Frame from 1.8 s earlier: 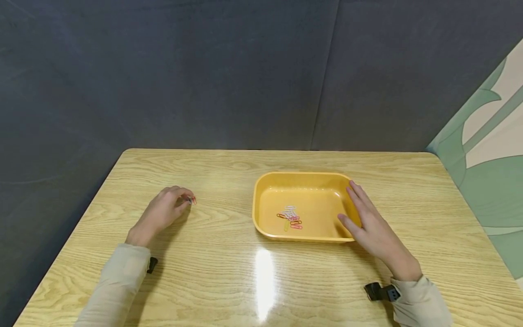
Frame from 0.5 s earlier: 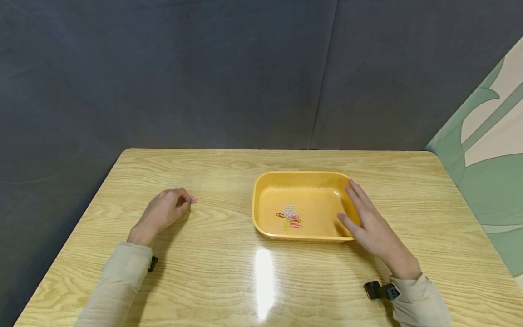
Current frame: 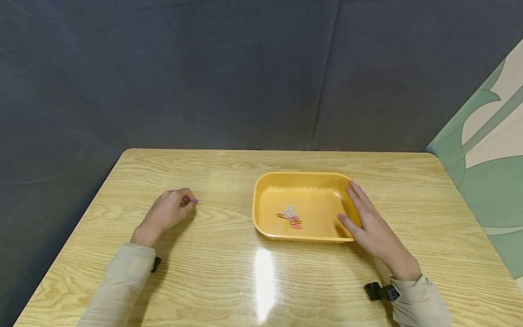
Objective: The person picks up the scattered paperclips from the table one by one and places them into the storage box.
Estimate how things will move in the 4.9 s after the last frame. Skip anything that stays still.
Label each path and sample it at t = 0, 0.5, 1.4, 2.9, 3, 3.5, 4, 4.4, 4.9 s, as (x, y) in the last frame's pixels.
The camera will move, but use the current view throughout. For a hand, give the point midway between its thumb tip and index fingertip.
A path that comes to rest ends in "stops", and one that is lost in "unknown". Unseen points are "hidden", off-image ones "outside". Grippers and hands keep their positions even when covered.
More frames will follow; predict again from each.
blue paperclip: (197, 202) (200, 201) (210, 202) (242, 191) (244, 191) (253, 194) (266, 199) (275, 202) (287, 207)
left hand: (200, 205) (205, 206) (213, 208) (244, 193) (247, 193) (258, 197) (267, 201) (277, 204) (288, 207)

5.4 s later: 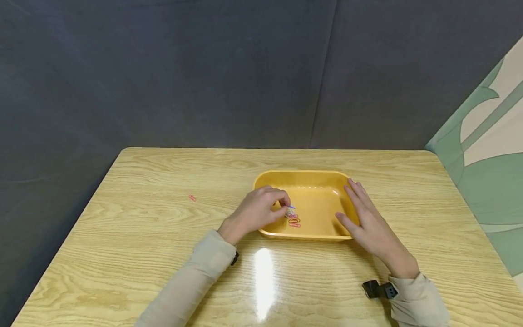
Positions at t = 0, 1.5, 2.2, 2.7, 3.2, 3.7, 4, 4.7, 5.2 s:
left hand: (293, 209) (295, 211) (296, 210) (287, 203) (282, 198) (274, 197) (269, 196) (256, 195) (242, 193)

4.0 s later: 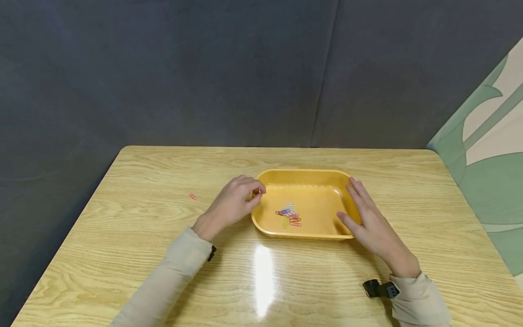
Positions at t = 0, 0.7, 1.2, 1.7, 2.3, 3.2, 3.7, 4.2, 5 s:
left hand: (269, 195) (257, 194) (242, 192) (227, 193) (216, 197) (201, 199) (198, 202) (196, 203) (201, 205)

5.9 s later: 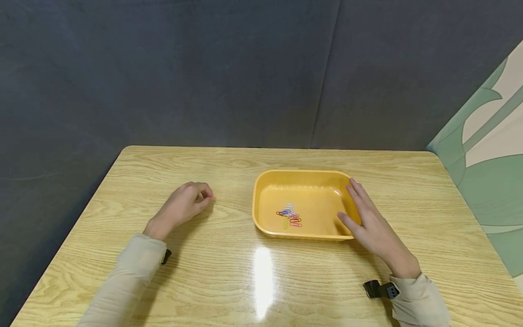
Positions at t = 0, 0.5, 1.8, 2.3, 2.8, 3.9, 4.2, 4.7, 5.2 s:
red paperclip: (212, 198) (222, 194) (246, 190) (264, 191) (276, 193) (291, 199) stops
left hand: (218, 200) (226, 196) (251, 191) (267, 191) (280, 195) (294, 200) (296, 202) stops

